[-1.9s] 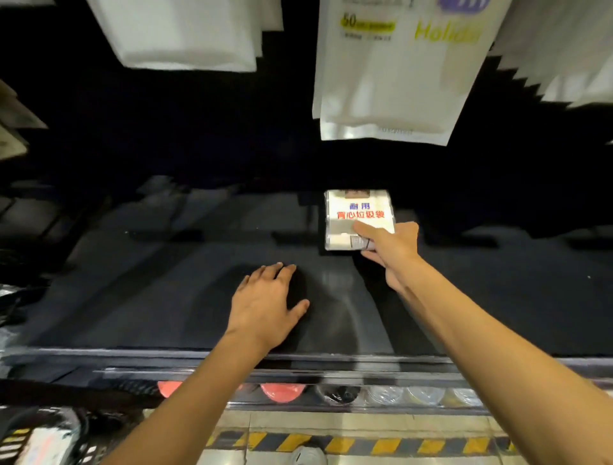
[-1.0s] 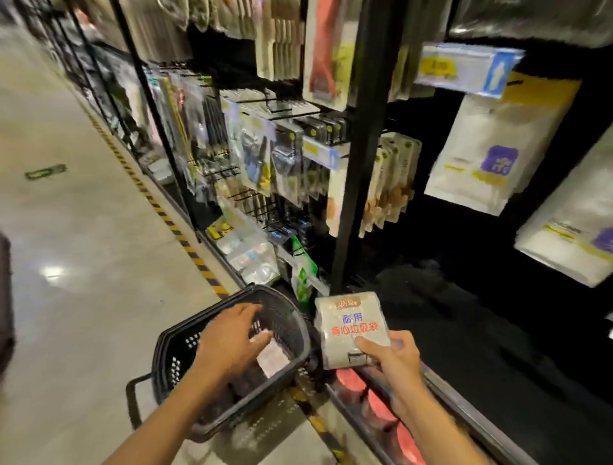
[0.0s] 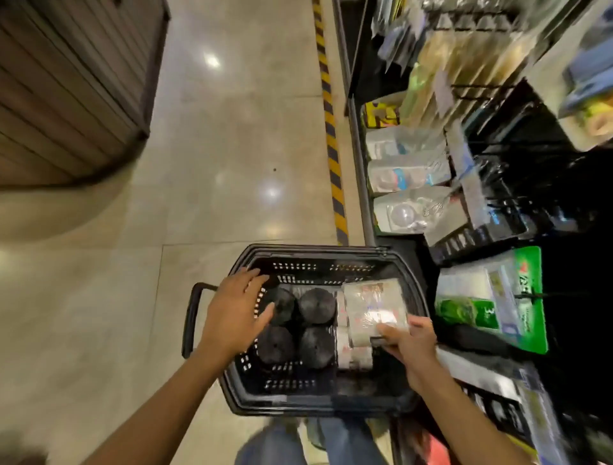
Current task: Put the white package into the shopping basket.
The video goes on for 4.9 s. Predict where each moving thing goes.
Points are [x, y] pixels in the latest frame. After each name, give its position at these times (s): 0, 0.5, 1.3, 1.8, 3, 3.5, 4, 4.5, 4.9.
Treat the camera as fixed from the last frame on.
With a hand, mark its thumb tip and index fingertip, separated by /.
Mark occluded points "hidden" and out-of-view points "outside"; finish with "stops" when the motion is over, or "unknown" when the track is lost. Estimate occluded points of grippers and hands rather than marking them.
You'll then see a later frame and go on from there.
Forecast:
black garbage bag roll: [317, 306] [317, 306] [317, 306] [317, 306] [317, 306] [313, 304] [325, 302] [384, 297] outside
black garbage bag roll: [278, 305] [278, 305] [278, 305] [278, 305] [278, 305] [281, 303] [287, 293] [298, 262] outside
white labeled package: [375, 312] [352, 303] [354, 309] [355, 309] [357, 314] stops
left hand: [273, 305]/[263, 286] [261, 303]/[252, 286] [262, 307]/[253, 285] [261, 307]/[254, 286] [301, 314]/[291, 287] [291, 318]/[274, 286] [303, 309]/[276, 275] [321, 311]/[299, 218] outside/[501, 396]
right hand: [377, 328]/[399, 319] [353, 314]/[369, 309] [354, 321]/[368, 313] [356, 323]/[366, 319] [328, 328]/[343, 304] [303, 319]/[327, 287] [313, 319]/[339, 281] [350, 327]/[424, 247] unknown

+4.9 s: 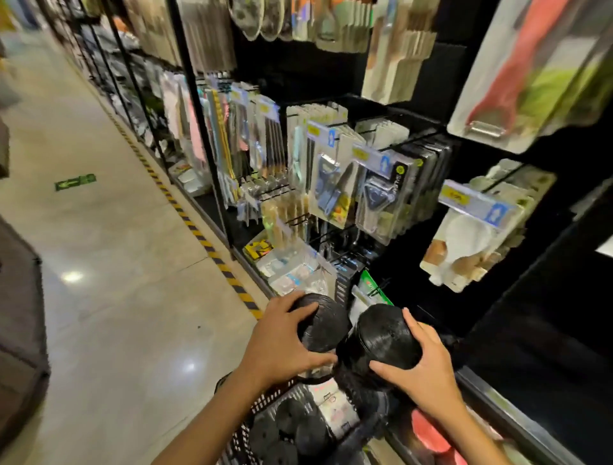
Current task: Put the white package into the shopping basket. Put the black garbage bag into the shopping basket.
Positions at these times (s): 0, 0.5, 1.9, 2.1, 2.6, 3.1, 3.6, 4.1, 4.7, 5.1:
black garbage bag roll: [386, 340] outside [578, 408] [577, 408] [583, 413] stops
black garbage bag roll: [321, 326] [512, 384] [520, 369] stops
left hand: [339, 357]/[321, 298] [552, 435]/[530, 348] [540, 397]/[523, 352] [547, 398]/[520, 353] [517, 405]/[508, 365] [364, 405]/[352, 368] [274, 401]/[254, 381] [274, 428]/[250, 424] [302, 459]/[259, 449] [295, 452]/[258, 447]
right hand: [369, 372]/[399, 305] [586, 455]/outside [559, 413]/outside [558, 414]/outside [552, 423]/[578, 403] [395, 417]/[405, 385] [307, 391]/[304, 365] [302, 406]/[300, 384] [307, 462]/[305, 415] [307, 454]/[302, 410]

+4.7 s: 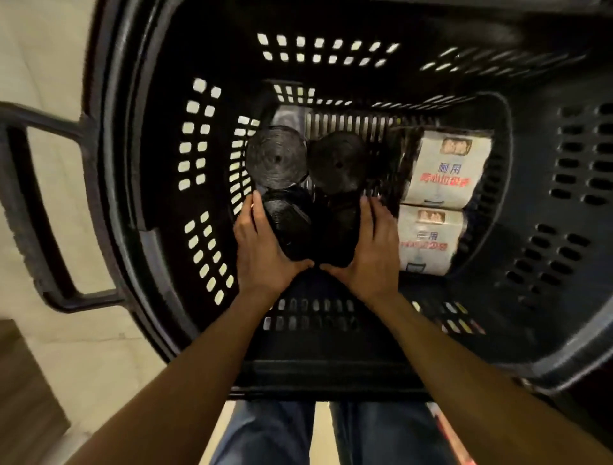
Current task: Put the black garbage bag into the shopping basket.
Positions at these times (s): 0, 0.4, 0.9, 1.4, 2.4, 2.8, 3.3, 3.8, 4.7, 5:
black garbage bag roll: [285, 225] [286, 223] [288, 271] hidden hidden hidden hidden hidden hidden hidden
black garbage bag roll: [340, 230] [345, 231] [611, 303] hidden hidden hidden hidden hidden outside outside
left hand: [314, 258]/[252, 190] [311, 254]/[250, 193] [375, 416]/[133, 163] unknown
right hand: [320, 263]/[366, 201] [327, 266]/[369, 196] [490, 363]/outside unknown

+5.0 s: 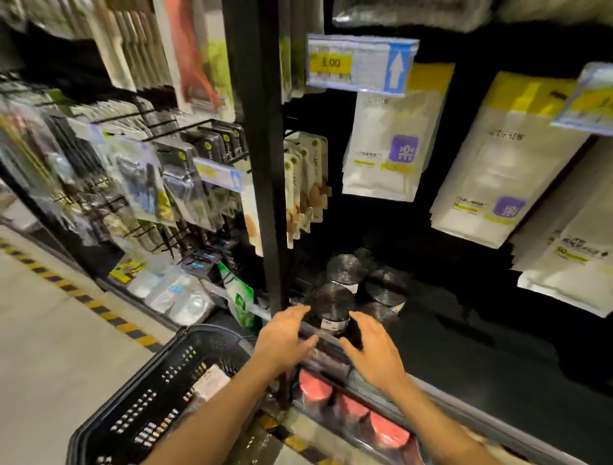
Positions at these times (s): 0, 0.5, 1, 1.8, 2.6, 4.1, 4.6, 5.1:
black garbage bag roll: hidden hidden outside outside outside [78, 363] [117, 341] [276, 335]
black garbage bag roll: hidden hidden [214, 445] [214, 445] [207, 448] [133, 331] [172, 328] [334, 345]
left hand: [317, 331]/[308, 299] [177, 455]/[164, 418] outside [170, 462]/outside outside [98, 365]/[61, 361] [126, 365]/[104, 311] [279, 368]/[274, 289]
right hand: [340, 335]/[350, 307] [220, 434]/[231, 391] [135, 446]/[142, 406] [194, 429]/[190, 413] outside/[207, 425] [135, 358]/[142, 303] [160, 358]/[197, 290] [312, 369]/[363, 313]

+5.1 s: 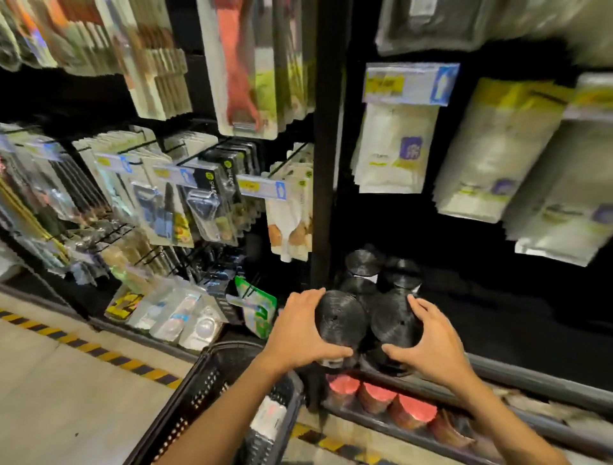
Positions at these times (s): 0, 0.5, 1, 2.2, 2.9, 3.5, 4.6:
black garbage bag roll: [340, 322] [390, 263] [374, 240] [366, 249] [366, 249] hidden hidden
black garbage bag roll: [396, 320] [437, 267] [410, 240] [413, 255] hidden hidden hidden
left hand: [354, 349]/[327, 283] [403, 281]/[380, 238] [386, 252]/[362, 225] [363, 317]/[351, 294] [183, 426]/[161, 417] [173, 461]/outside outside
right hand: [379, 345]/[408, 291] [422, 284]/[449, 250] [398, 254]/[421, 231] [391, 321]/[402, 300] [213, 406]/[214, 374] [209, 425]/[202, 403] outside/[231, 432]

